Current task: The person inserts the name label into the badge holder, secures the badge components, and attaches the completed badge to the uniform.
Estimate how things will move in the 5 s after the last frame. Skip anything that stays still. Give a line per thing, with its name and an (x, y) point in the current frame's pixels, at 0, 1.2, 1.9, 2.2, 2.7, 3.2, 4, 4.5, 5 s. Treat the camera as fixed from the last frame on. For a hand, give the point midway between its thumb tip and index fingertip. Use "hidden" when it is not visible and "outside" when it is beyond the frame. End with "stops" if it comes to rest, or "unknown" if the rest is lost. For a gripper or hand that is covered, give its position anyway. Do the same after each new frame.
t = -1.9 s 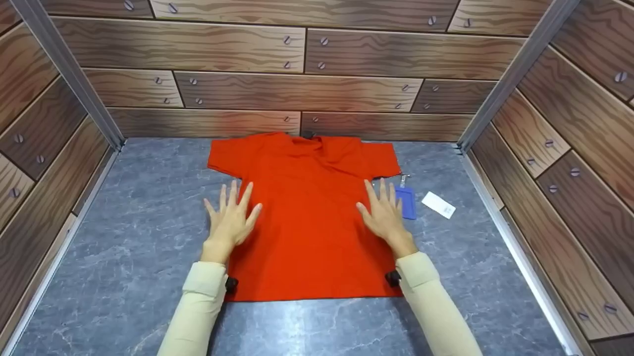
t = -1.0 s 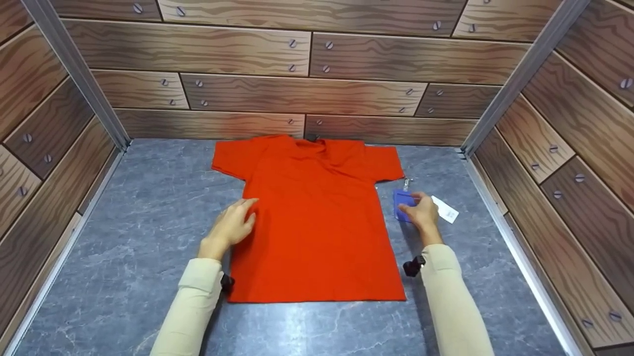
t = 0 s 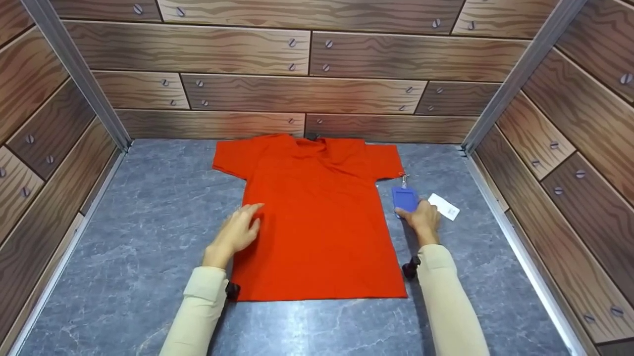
blue badge holder: (405, 202) (386, 196) (355, 196) (343, 198) (325, 202) (318, 202) (318, 216) stops
badge clip with clear strap: (404, 180) (379, 173) (349, 170) (338, 169) (323, 171) (320, 169) (339, 190) (343, 200) (346, 207)
left hand: (273, 216) (281, 212) (290, 208) (295, 206) (312, 210) (318, 210) stops
right hand: (413, 213) (405, 203) (373, 206) (361, 210) (343, 215) (334, 218) (344, 213) (352, 209) (361, 205)

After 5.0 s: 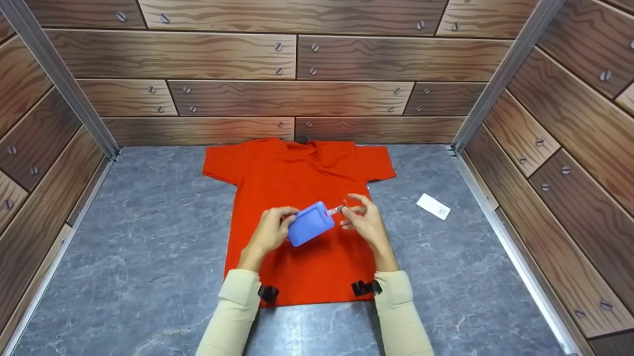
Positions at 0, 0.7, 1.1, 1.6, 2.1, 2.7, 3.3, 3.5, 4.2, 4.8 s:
blue badge holder: (310, 223) (312, 224) (311, 221) (312, 218) (306, 218) (301, 219) (295, 221) stops
badge clip with clear strap: (337, 210) (339, 212) (338, 214) (334, 218) (331, 218) (325, 219) (319, 222) (318, 221) (313, 222) (307, 224)
left hand: (309, 218) (311, 222) (312, 222) (312, 224) (310, 228) (305, 231) (299, 234) (300, 234) (309, 224) (315, 224)
right hand: (351, 207) (351, 213) (350, 214) (342, 224) (338, 224) (332, 224) (327, 227) (326, 227) (322, 226) (317, 228)

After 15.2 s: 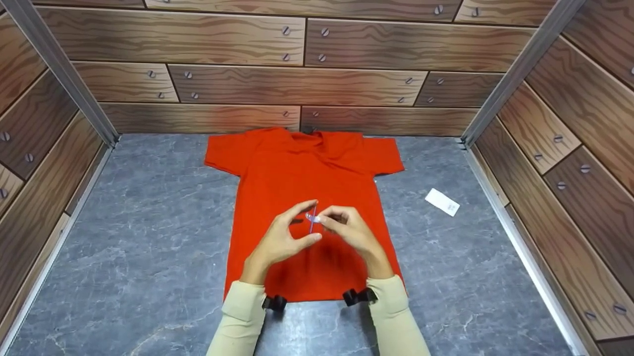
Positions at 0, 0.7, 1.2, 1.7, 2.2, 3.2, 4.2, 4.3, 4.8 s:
badge clip with clear strap: (315, 219) (318, 218) (320, 220) (323, 222) (329, 221) (342, 222) (350, 223) stops
right hand: (327, 223) (330, 222) (331, 224) (333, 225) (342, 225) (355, 230) (363, 230) stops

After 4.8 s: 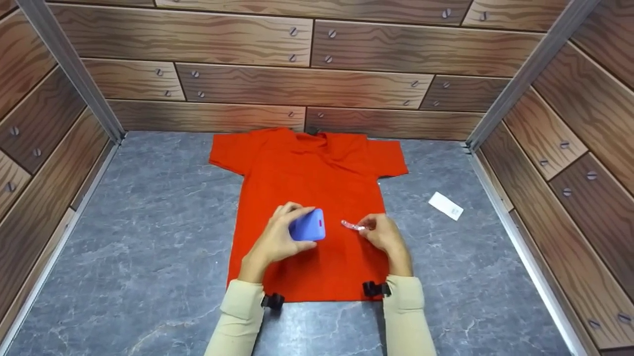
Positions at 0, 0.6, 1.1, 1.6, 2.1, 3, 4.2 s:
right hand: (369, 233) (368, 237) (368, 229) (351, 224) (341, 227) (339, 230) (336, 232)

